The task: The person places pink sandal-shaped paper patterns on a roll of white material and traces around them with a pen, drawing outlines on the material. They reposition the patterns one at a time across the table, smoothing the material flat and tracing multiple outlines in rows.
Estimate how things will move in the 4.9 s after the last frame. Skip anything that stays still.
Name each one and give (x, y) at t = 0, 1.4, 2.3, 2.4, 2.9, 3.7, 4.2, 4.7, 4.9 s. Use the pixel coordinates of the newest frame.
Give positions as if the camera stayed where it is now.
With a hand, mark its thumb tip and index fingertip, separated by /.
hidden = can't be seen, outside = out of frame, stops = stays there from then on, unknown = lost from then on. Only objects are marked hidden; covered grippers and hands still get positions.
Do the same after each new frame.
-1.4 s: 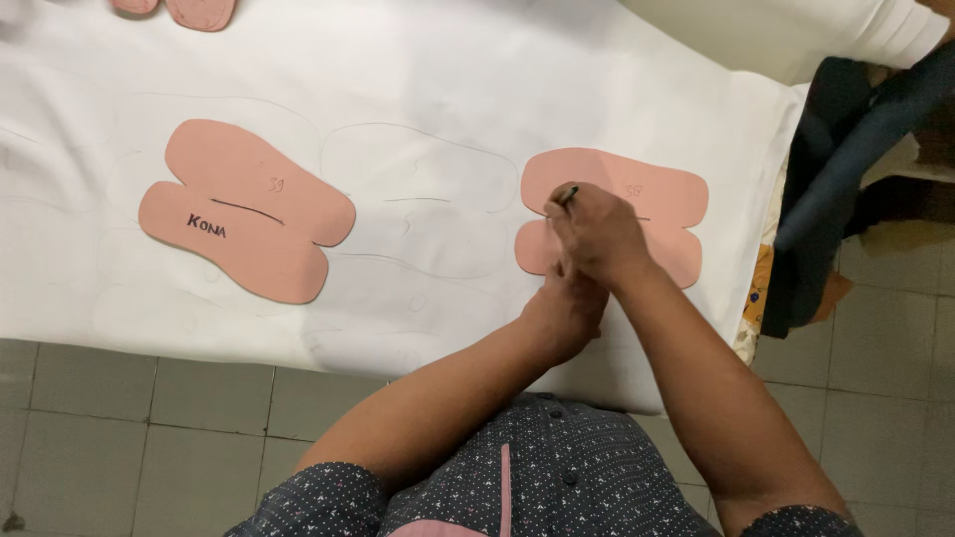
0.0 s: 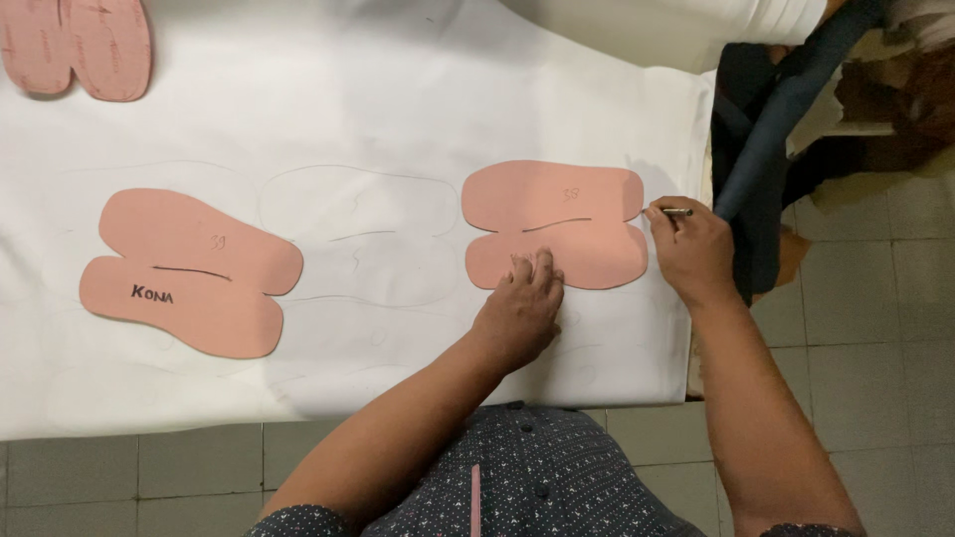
dark pen: (668, 212) (513, 287) (572, 217) (574, 216) (670, 216) (659, 287) (623, 267) (626, 269) (634, 268)
pink sole pattern with faint KONA lettering: (555, 225) (560, 221) (559, 215) (558, 215) (556, 211) (434, 332) (435, 337) stops
left hand: (551, 331)/(554, 269) (545, 210)/(551, 244) (535, 275)/(548, 247) (532, 274)/(547, 247) (525, 274)/(544, 243) (357, 344)/(350, 333) stops
right hand: (650, 210)/(652, 210) (493, 284)/(497, 277) (554, 219)/(552, 221) (564, 214)/(566, 217) (659, 223)/(656, 219) (642, 267)/(613, 281) (599, 256)/(590, 250) (606, 259)/(595, 252) (608, 255)/(597, 258)

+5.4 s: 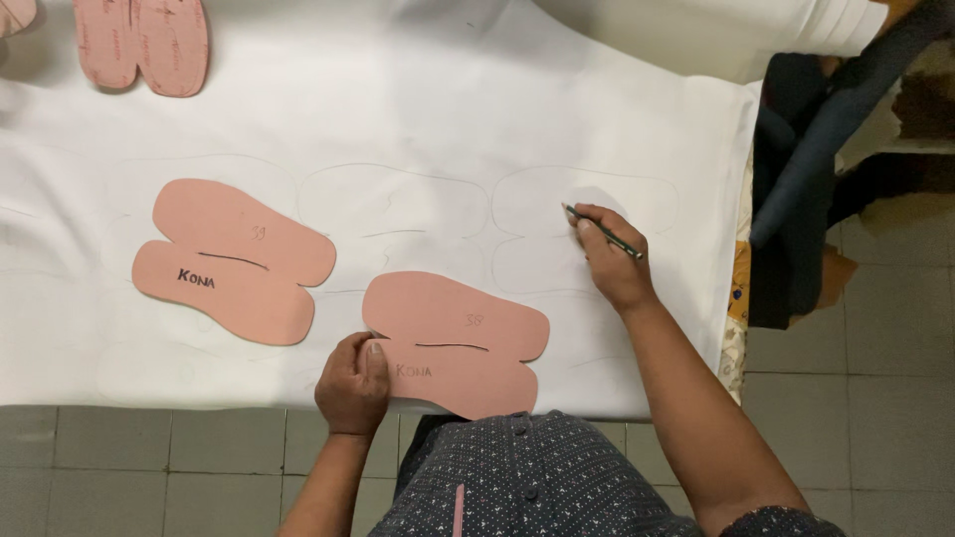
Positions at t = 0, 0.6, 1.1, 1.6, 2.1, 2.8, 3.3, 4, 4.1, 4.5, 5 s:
dark pen: (604, 231) (634, 260) (573, 349) (595, 344) (382, 332) (110, 198) (83, 242) (236, 400) (262, 395) (289, 313) (303, 298)
pink sole pattern with faint KONA lettering: (452, 345) (452, 343) (482, 338) (492, 321) (310, 305) (106, 174) outside stops
pink sole pattern with bold KONA lettering: (233, 260) (233, 260) (233, 260) (233, 260) (233, 260) (233, 260) (233, 260) (233, 260) (233, 260) (229, 250) (246, 245)
left hand: (374, 346)/(369, 335) (373, 344)/(366, 334) (398, 379)/(408, 363) (394, 422)/(392, 401) (253, 485)/(250, 470) (85, 420)/(105, 410) outside outside outside outside outside
right hand: (585, 223)/(577, 212) (606, 256)/(588, 265) (562, 368)/(556, 362) (578, 351)/(570, 346) (365, 344)/(366, 330) (97, 221)/(111, 216) (62, 255)/(84, 243) (218, 390)/(245, 375) (244, 384)/(277, 370) (249, 317)/(316, 304) (249, 314)/(326, 299)

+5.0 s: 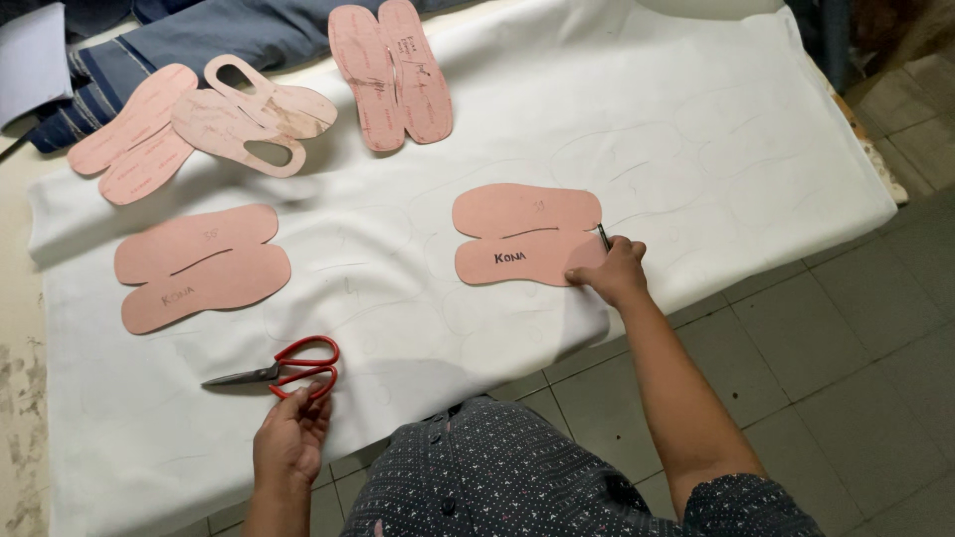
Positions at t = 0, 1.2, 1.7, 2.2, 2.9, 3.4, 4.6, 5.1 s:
dark pen: (606, 242) (682, 310) (684, 317) (680, 326) (692, 316) (333, 349) (551, 204) (559, 201)
pink sole pattern with bold KONA lettering: (530, 234) (593, 159) stops
red-handled scissors: (281, 371) (281, 371) (281, 371) (281, 371) (281, 371) (281, 371) (516, 173) (513, 172)
roll of white material: (445, 242) (468, 246) (465, 247) (455, 255) (481, 227) (469, 214) (482, 200) (438, 192)
left hand: (301, 386)/(307, 382) (308, 442)/(338, 460) (254, 458)/(271, 449) (249, 477)/(274, 483) (253, 472)/(275, 472) (253, 471)/(276, 467) (269, 465)/(294, 469) (237, 318)/(263, 311)
right hand: (567, 276)/(615, 241) (675, 296)/(660, 313) (650, 300)/(663, 318) (645, 315)/(655, 330) (656, 299)/(680, 312) (334, 376)/(325, 349) (533, 210)/(556, 200) (538, 212)/(562, 199)

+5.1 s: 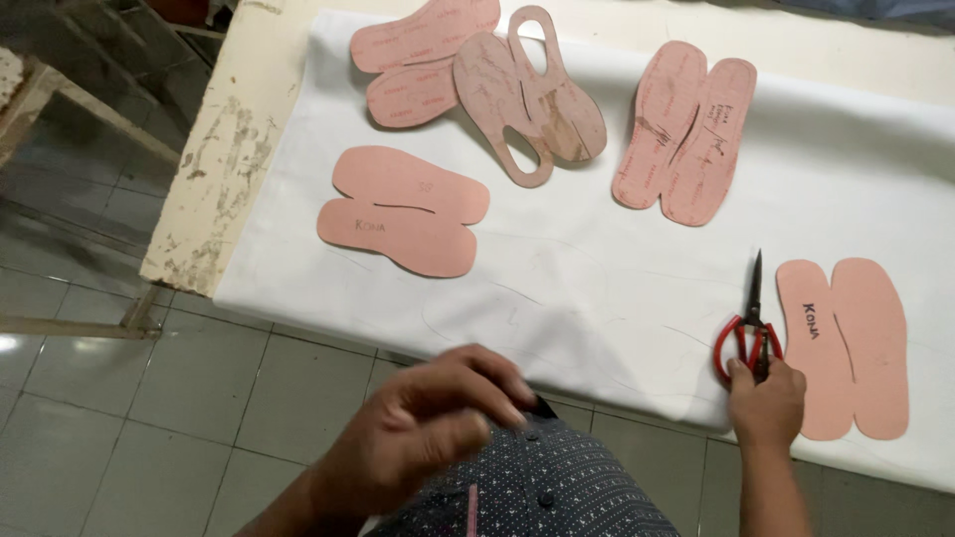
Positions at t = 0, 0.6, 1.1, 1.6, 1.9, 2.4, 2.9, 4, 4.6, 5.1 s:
dark pen: (762, 358) (751, 340) (599, 130) (732, 204) (726, 223) (648, 288) (678, 83) (687, 37) (519, 226) (488, 154)
stained pattern with two oval holes: (528, 98) (528, 98) (526, 95) (668, 110) (648, 103) (550, 187) (479, 189) stops
pink sole pattern with black scribbles: (683, 134) (683, 134) (683, 134) (683, 134) (687, 152) (574, 252) (585, 237) stops
pink sole pattern with red print: (421, 63) (421, 63) (430, 72) (436, 73) (474, 104) (529, 277) stops
roll of white material: (657, 276) (657, 276) (657, 276) (657, 276) (657, 276) (657, 276) (592, 193) (564, 95) (511, 145) (511, 145)
left hand: (474, 431)/(496, 431) (417, 203)/(431, 213) (407, 96)/(381, 33) (394, 73)/(362, 26) (408, 123)/(413, 111) (428, 149)/(437, 130) (375, 53)/(392, 42) (427, 3)/outside (412, 275)/(426, 249) (323, 389)/(360, 374)
right hand: (732, 354)/(766, 356) (723, 322)/(744, 328) (568, 152)/(608, 111) (681, 197)/(753, 197) (687, 215)/(689, 221) (617, 299)/(622, 293) (677, 112)/(683, 66) (668, 55)/(705, 5) (522, 234)/(525, 214) (483, 171)/(500, 149)

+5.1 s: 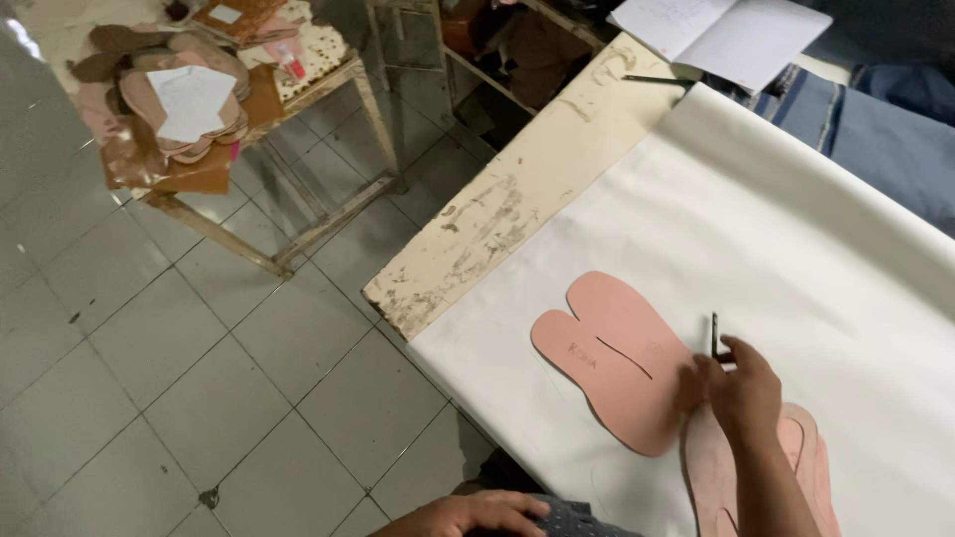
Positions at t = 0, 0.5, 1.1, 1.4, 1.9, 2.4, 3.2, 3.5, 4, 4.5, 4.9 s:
dark pen: (715, 340) (731, 363) (693, 473) (666, 448) (656, 480) (730, 426) (687, 401) (697, 410) (689, 408) stops
pink sole pattern with faint KONA lettering: (619, 359) (619, 359) (624, 369) (618, 364) (600, 359) (680, 331) (633, 316) (632, 315) stops
left hand: outside (481, 486)/(482, 456) (509, 382)/(527, 343) (502, 386)/(525, 350) (540, 343)/(556, 316) (569, 314)/(577, 287) (543, 299)/(554, 273) (541, 295)/(554, 272) (539, 294)/(551, 271) stops
right hand: (703, 356)/(728, 340) (724, 383)/(731, 371) (676, 460)/(703, 459) (616, 433)/(668, 446) (626, 450)/(613, 424) (685, 397)/(707, 409) (663, 396)/(689, 386) (663, 396)/(687, 395) (660, 394)/(682, 388) stops

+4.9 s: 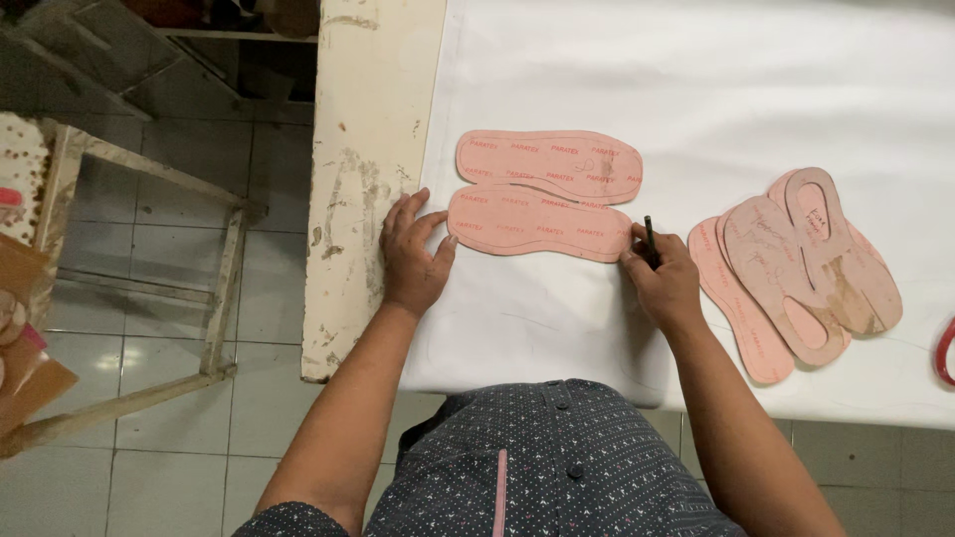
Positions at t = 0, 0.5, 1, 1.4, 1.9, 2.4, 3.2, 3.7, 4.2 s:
dark pen: (649, 243) (649, 244) (649, 245) (645, 245) (621, 221) (496, 225) (479, 156) (572, 110) (656, 198)
left hand: (454, 239)/(448, 212) (453, 239)/(448, 215) (452, 242)/(447, 216) (452, 244)/(446, 218) (545, 279)/(541, 246) (560, 280)/(554, 246) (566, 287)/(552, 239) (561, 289)/(551, 235) (557, 292)/(549, 241)
right hand: (623, 249)/(634, 225) (624, 251)/(634, 226) (623, 253)/(632, 226) (622, 254)/(632, 229) (609, 228)/(614, 215) (485, 242)/(493, 241) (470, 168)/(473, 169) (558, 117)/(560, 116) (635, 200)/(641, 194)

